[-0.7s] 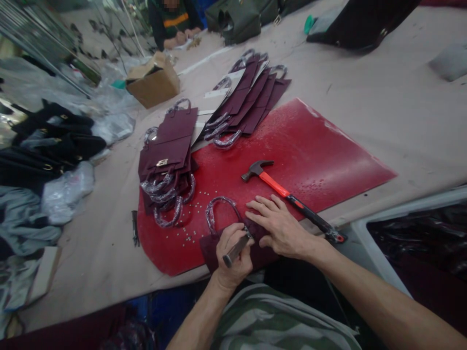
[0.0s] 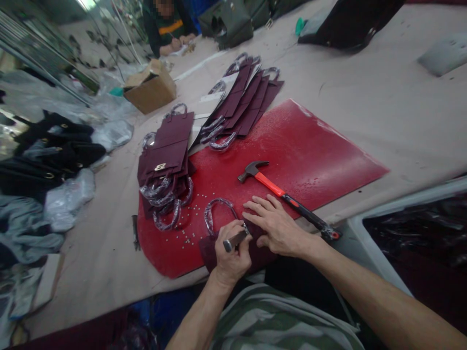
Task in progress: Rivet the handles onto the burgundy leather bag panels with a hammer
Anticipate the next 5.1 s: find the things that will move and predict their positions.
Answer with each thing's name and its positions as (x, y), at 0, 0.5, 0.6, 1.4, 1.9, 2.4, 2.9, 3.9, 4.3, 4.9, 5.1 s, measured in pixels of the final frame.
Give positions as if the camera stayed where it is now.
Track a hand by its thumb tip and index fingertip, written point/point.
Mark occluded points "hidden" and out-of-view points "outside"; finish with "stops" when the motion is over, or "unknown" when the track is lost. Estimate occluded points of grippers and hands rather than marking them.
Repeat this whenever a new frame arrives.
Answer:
burgundy bag panel with handles: (242, 249) (242, 249) (242, 249) (242, 249) (242, 248) (237, 249) (236, 252) (235, 249) (225, 254) (232, 250) (233, 255)
wide two-prong metal punch: (236, 239) (240, 226) (226, 225) (120, 266) (122, 270) stops
narrow dark metal punch: (136, 232) (136, 232) (136, 232) (136, 232) (136, 232) (136, 232) (136, 232) (136, 232) (136, 232) (130, 226) (117, 239)
left hand: (245, 235)/(248, 232) (247, 231)/(248, 227) (235, 229)/(237, 225) (140, 262)/(144, 263) (214, 246)/(212, 247) (203, 239)/(206, 242) (216, 245)/(211, 232) (228, 253)/(217, 231) (188, 250)/(188, 240) (139, 234)/(134, 236) (128, 240)/(126, 242)
right hand: (259, 238)/(242, 216) (259, 238)/(242, 217) (259, 238)/(242, 217) (254, 237)/(241, 215) (250, 232)/(244, 225) (247, 221)/(249, 226) (236, 235)/(230, 221) (232, 243)/(227, 224) (232, 242)/(226, 225) (234, 239)/(227, 224) (235, 239)/(229, 223)

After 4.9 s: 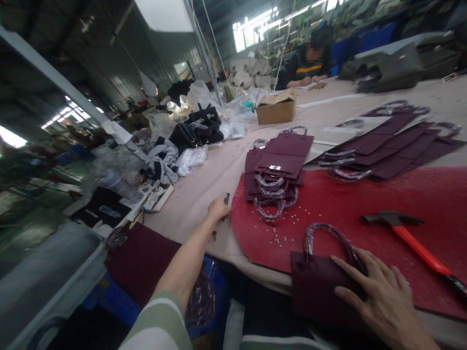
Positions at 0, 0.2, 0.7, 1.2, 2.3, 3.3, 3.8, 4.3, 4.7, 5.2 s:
red and black claw hammer: (436, 267) (436, 267) (436, 267) (436, 267) (436, 267) (448, 289) outside outside (452, 288) (452, 288)
burgundy bag panel with handles: (332, 290) (339, 298) stops
narrow dark metal punch: (226, 200) (217, 204) (226, 222) (227, 222) (308, 271) (329, 269) (336, 269) (328, 269) (318, 272) (310, 273)
left hand: (229, 211)/(226, 210) (224, 209)/(222, 211) (239, 222)/(232, 222) (243, 226)/(239, 224) (327, 276)/(331, 272) (336, 278)/(338, 279) (333, 279)/(339, 280) (333, 279)/(339, 278) (330, 279)/(337, 276) (330, 278)/(337, 275)
right hand: (339, 279)/(331, 258) (340, 280)/(332, 259) (337, 280)/(332, 259) (335, 288)/(331, 260) (336, 290)/(332, 260) (438, 285)/(447, 284) outside outside (390, 277)/(385, 249) (341, 291)/(334, 260)

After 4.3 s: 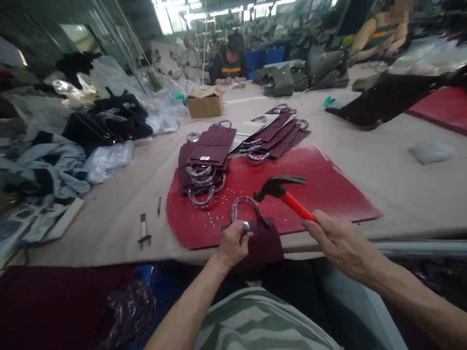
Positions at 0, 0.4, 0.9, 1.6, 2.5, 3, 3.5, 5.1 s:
red and black claw hammer: (312, 221) (299, 213) (299, 213) (299, 213) (307, 222) (313, 228) (315, 220) (307, 216)
narrow dark metal punch: (246, 227) (240, 232) (235, 234) (241, 229) (252, 224) (254, 226) (255, 225) (156, 223)
left hand: (248, 233)/(251, 231) (246, 233)/(249, 229) (245, 233)/(249, 228) (251, 230)/(255, 227) (252, 231)/(255, 231) (253, 231)/(256, 231) (254, 231)/(256, 232) (162, 204)/(157, 207)
right hand: (304, 223)/(314, 235) (276, 218)/(274, 202) (256, 240)/(251, 220) (255, 241)/(251, 219) (297, 216)/(299, 216) (311, 233)/(320, 245) (307, 216)/(314, 227) (253, 237)/(248, 219)

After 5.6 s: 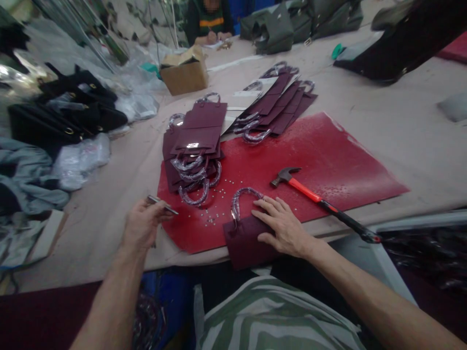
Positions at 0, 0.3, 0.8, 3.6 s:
thin metal rod punch: (163, 205) (241, 219) (249, 221) (139, 230)
left hand: (167, 202)/(162, 203) (243, 216)/(241, 218) (249, 220)/(251, 220) (159, 221)/(161, 224)

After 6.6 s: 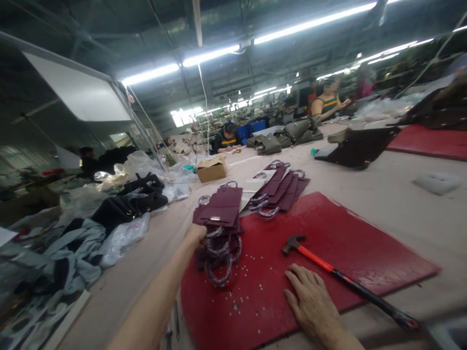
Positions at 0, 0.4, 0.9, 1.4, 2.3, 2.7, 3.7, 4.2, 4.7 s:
burgundy bag panel with handles: hidden (211, 195) (108, 254) (259, 323) (284, 338) (284, 343) (274, 341) (283, 338) (283, 338)
wide two-prong metal punch: (169, 336) (169, 336) (169, 336) (169, 336) (169, 336) (169, 336) (169, 336) (169, 336) (148, 325)
right hand: (289, 287)/(284, 273) (290, 289)/(285, 274) (256, 349)/(240, 281) (312, 344)/(297, 330) (286, 335)/(275, 294) (280, 338)/(270, 296) (273, 335)/(258, 302) (270, 328)/(257, 297) (273, 338)/(258, 299)

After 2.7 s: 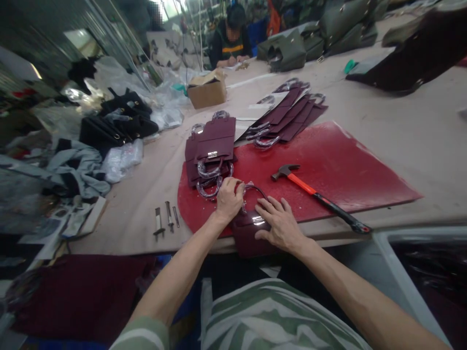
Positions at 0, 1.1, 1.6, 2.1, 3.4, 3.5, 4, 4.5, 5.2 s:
wide two-prong metal punch: (158, 223) (158, 223) (158, 223) (154, 217) (223, 220) (223, 220) (219, 223) (223, 215) (232, 214)
left hand: (241, 184)/(242, 185) (236, 229)/(235, 215) (157, 216)/(156, 222) (165, 220)/(158, 223) (232, 224)/(231, 221) (232, 224)/(232, 221) (230, 226)/(230, 223) (233, 221)/(234, 218) (238, 221)/(241, 216)
right hand: (256, 231)/(255, 207) (252, 229)/(244, 210) (250, 225)/(243, 207) (252, 231)/(244, 209) (251, 232)/(244, 209) (251, 232)/(244, 209) (251, 231)/(243, 208) (251, 232)/(244, 209) (270, 209)/(265, 195)

